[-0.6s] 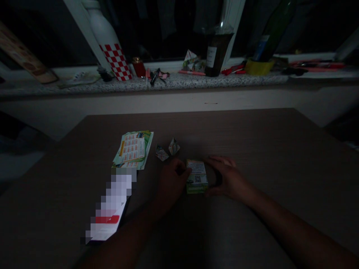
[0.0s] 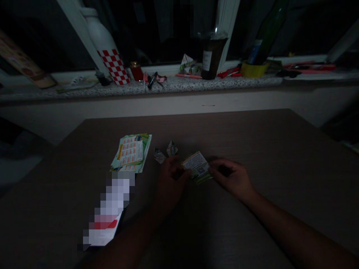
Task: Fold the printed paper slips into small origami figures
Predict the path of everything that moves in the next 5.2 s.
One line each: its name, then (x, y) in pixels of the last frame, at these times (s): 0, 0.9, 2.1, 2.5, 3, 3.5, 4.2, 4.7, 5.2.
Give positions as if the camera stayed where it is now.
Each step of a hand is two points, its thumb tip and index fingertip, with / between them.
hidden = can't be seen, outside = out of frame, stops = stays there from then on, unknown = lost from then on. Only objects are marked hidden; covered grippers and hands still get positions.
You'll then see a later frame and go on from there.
green and white printed paper slip: (197, 167) (200, 178) (203, 172) (197, 173) (200, 173) (204, 183) (203, 182) (203, 184) (199, 181)
left hand: (190, 170)/(181, 158) (196, 178)/(197, 179) (190, 173)/(191, 175) (190, 171)/(189, 176) (200, 180)/(199, 173) (199, 177)/(200, 175) (198, 175)/(198, 177) (197, 175)/(199, 177) (193, 172)/(195, 173)
right hand: (210, 169)/(209, 167) (207, 183)/(205, 184) (220, 160)/(217, 158) (209, 174)/(208, 171) (204, 178)/(208, 173) (206, 174)/(205, 174) stops

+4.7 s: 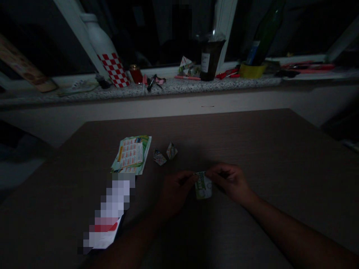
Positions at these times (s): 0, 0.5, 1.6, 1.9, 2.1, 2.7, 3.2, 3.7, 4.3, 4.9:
green and white printed paper slip: (203, 185) (200, 182) (194, 178) (196, 180) (192, 176) (195, 179) (194, 176) (193, 174) (193, 172) (195, 170)
left hand: (197, 176)/(199, 179) (193, 173)/(196, 174) (188, 169)/(189, 169) (190, 170)/(192, 171) (186, 168)/(187, 168) (188, 170)/(190, 170) (187, 168)/(188, 169) (187, 171)/(185, 169) (186, 170)/(182, 165) (187, 172)/(189, 171)
right hand: (207, 173)/(208, 178) (206, 173)/(206, 178) (203, 179)/(200, 181) (202, 179)/(203, 184) (202, 181)/(203, 186) (202, 182)/(204, 187) (202, 183)/(204, 187) (201, 183)/(202, 185) (202, 180)/(203, 184) (210, 170)/(208, 180)

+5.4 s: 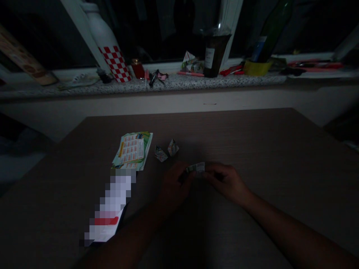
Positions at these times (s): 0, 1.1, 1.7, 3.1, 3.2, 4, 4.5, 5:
green and white printed paper slip: (196, 170) (202, 176) (204, 176) (205, 178) (204, 179) (204, 181) (205, 184) (207, 187)
left hand: (194, 172)/(194, 171) (200, 183)/(200, 166) (197, 178)/(201, 167) (196, 176)/(199, 172) (196, 176)/(198, 170) (197, 177)/(199, 171) (197, 176)/(198, 174) (198, 177)/(198, 175)
right hand: (203, 175)/(202, 176) (206, 175)/(207, 182) stops

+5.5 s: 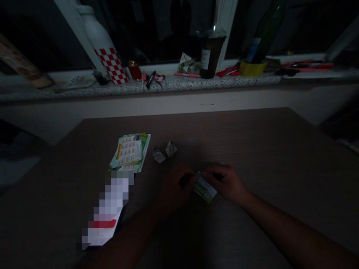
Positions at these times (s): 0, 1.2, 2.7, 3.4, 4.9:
green and white printed paper slip: (205, 188) (205, 189) (205, 190) (206, 185) (194, 181)
left hand: (196, 177)/(196, 177) (196, 177)/(195, 179) (198, 178)/(196, 180) (197, 180)/(196, 180) (183, 169)/(188, 168)
right hand: (202, 173)/(205, 183) (202, 174)/(205, 183) (200, 176)/(200, 181) (202, 172)/(201, 177) (198, 197)/(194, 176)

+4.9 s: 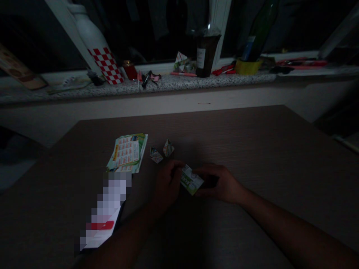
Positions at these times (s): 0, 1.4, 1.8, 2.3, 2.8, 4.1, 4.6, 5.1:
green and white printed paper slip: (191, 180) (197, 182) (195, 174) (194, 175) (193, 173) (190, 168) stops
left hand: (180, 169)/(185, 167) (194, 177)/(196, 180) (190, 172)/(192, 175) (190, 173)/(192, 172) (189, 172)/(191, 172) (187, 169)/(186, 174) (187, 169)/(186, 174) (189, 171)/(189, 171)
right hand: (195, 196)/(192, 175) (201, 172)/(195, 172) (202, 170)/(198, 166) (202, 170)/(201, 170) (200, 175)/(201, 178) (199, 175)/(197, 174) stops

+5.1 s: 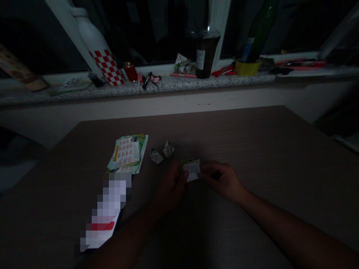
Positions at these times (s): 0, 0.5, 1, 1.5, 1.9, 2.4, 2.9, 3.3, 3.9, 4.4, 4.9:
green and white printed paper slip: (191, 170) (195, 172) (194, 173) (193, 169) (196, 173) (195, 173) (193, 172) (193, 173) (191, 173) (193, 173) (199, 175)
left hand: (189, 172)/(189, 172) (191, 174)/(192, 176) (188, 171)/(191, 174) (192, 177)/(194, 173) (196, 185)/(198, 185) (194, 196)/(201, 188) (197, 187)/(201, 185) (195, 189)/(198, 185) (192, 189)/(196, 182) (189, 185)/(191, 182) (191, 187)/(198, 177)
right hand: (200, 175)/(200, 174) (203, 172)/(201, 156) (202, 172)/(201, 169) (202, 173)/(200, 171) (201, 171)/(200, 173) (202, 174)/(200, 174) (201, 174)/(201, 174) (202, 174)/(201, 174) (197, 188)/(198, 184) (202, 182)/(198, 176) (212, 176)/(205, 179)

